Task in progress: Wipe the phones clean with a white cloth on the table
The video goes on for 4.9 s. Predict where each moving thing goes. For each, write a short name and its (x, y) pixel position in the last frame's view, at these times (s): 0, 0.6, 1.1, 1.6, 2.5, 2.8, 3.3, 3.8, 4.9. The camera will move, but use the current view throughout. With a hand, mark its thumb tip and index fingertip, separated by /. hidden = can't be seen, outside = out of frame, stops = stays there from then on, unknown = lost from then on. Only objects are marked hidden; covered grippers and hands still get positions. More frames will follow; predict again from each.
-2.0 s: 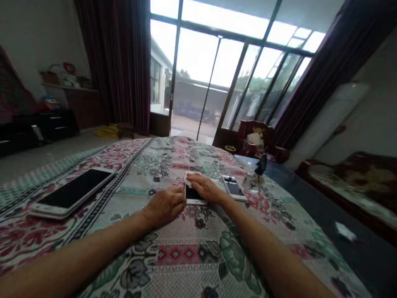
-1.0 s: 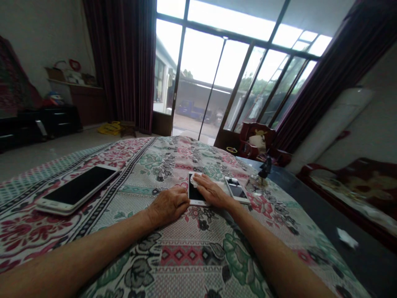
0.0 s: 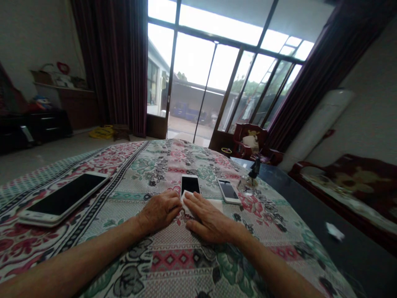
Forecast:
white cloth: (188, 200) (185, 201) (183, 198) (181, 181) (181, 180) (181, 191) (182, 195) (181, 196) (187, 189)
left hand: (181, 207)/(179, 212) (178, 206)/(176, 210) (177, 206)/(175, 211) (177, 205)/(173, 211) (177, 205)/(174, 210) (177, 205)/(174, 205) (175, 205)/(179, 183) (174, 207)/(179, 185) (176, 205)/(180, 196)
right hand: (189, 225)/(181, 201) (183, 223)/(178, 200) (185, 218)/(176, 204) (181, 189)/(174, 187) (183, 193)/(176, 186) (185, 205)/(174, 196) (187, 205)/(177, 202) (187, 205)/(175, 206) (190, 196)/(181, 194)

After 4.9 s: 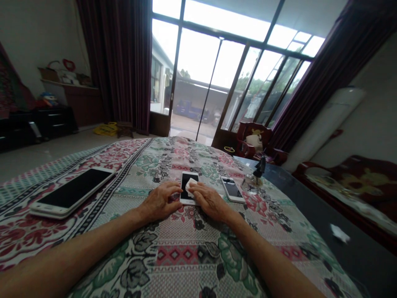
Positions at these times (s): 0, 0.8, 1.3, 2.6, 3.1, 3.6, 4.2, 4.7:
white cloth: (191, 186) (183, 179) (183, 170) (185, 192) (185, 193) (184, 183) (185, 173) (186, 173)
left hand: (180, 202)/(184, 193) (184, 205)/(180, 210) stops
right hand: (194, 193)/(185, 191) (185, 189)/(176, 186) (184, 174)/(178, 172) (192, 202)/(183, 195) (191, 200)/(183, 199) (191, 189)/(183, 188) (191, 177)/(184, 174) (192, 178)/(183, 176)

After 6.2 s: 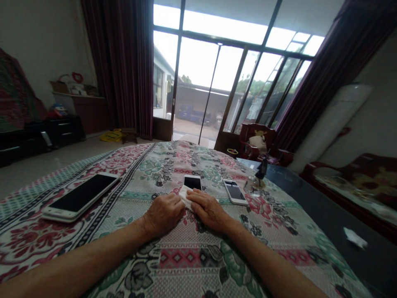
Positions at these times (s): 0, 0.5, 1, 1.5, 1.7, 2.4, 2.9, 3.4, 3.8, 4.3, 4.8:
white cloth: (186, 195) (186, 195) (187, 191) (185, 186) (186, 179) (188, 177) (187, 190) (186, 194) (186, 192) (187, 180) (189, 176)
right hand: (192, 204)/(184, 200) (192, 201)/(183, 200) (194, 194)/(185, 195) (191, 191)/(183, 194) (191, 183)/(183, 182) (191, 182)/(184, 181) (192, 200)/(184, 193) (193, 199)/(184, 199) (192, 196)/(183, 195) (192, 183)/(185, 181) (193, 179)/(187, 178)

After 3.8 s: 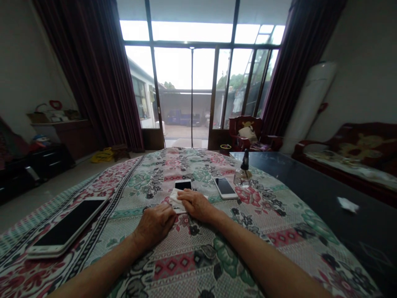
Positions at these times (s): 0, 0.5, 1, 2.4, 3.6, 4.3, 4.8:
white cloth: (176, 199) (177, 186) (179, 182) (181, 183) (181, 187) (187, 188) (181, 195)
left hand: (174, 214)/(172, 220) (174, 214)/(172, 220) (175, 214)/(172, 219) (173, 211)/(170, 217) (177, 208)/(171, 214) stops
right hand: (183, 201)/(174, 202) (182, 188)/(176, 188) (183, 184)/(178, 184) (184, 187)/(181, 189) (185, 190)/(180, 191) (192, 192)/(185, 193) (187, 199)/(178, 199)

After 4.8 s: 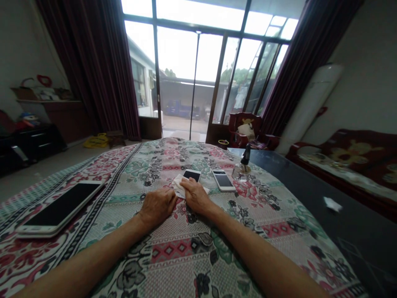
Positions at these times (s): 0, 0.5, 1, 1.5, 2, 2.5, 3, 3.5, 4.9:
white cloth: (180, 185) (180, 184) (185, 179) (187, 176) (186, 173) (178, 179) (193, 174) (181, 174) (191, 172)
left hand: (175, 195)/(171, 200) (175, 194)/(171, 200) (176, 194)/(171, 200) (175, 193)/(172, 199) (180, 199)/(181, 199) (181, 199)/(181, 202) (181, 199)/(180, 203) (180, 199)/(180, 204) (170, 196)/(176, 184)
right hand: (186, 189)/(177, 189) (187, 190)/(178, 188) (194, 185)/(184, 184) (194, 182)/(185, 181) (193, 177)/(184, 174) (181, 184)/(182, 188) (197, 176)/(194, 175) (186, 180)/(179, 179) (195, 179)/(190, 178)

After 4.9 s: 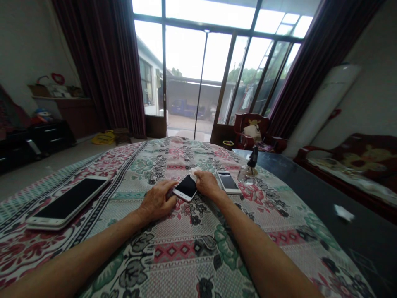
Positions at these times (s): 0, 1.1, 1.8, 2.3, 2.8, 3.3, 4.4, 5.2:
small white smartphone: (188, 186) (178, 187) (182, 186) (176, 177) (168, 172) (170, 174) stops
white cloth: (195, 172) (189, 177) (188, 179) (187, 175) (195, 167) (188, 171) (193, 175) (191, 176)
left hand: (174, 196)/(180, 184) (178, 196)/(178, 181) (185, 194)/(190, 180) (181, 185)/(181, 166) (169, 175)/(174, 159) (170, 177)/(176, 160) (178, 180)/(179, 160) (178, 180)/(178, 161)
right hand: (199, 179)/(195, 179) (195, 181)/(190, 176) (191, 178)/(188, 178) (190, 171)/(185, 169) (197, 161)/(193, 164) (189, 165)/(184, 161) (193, 166)/(186, 163) (191, 167)/(184, 165)

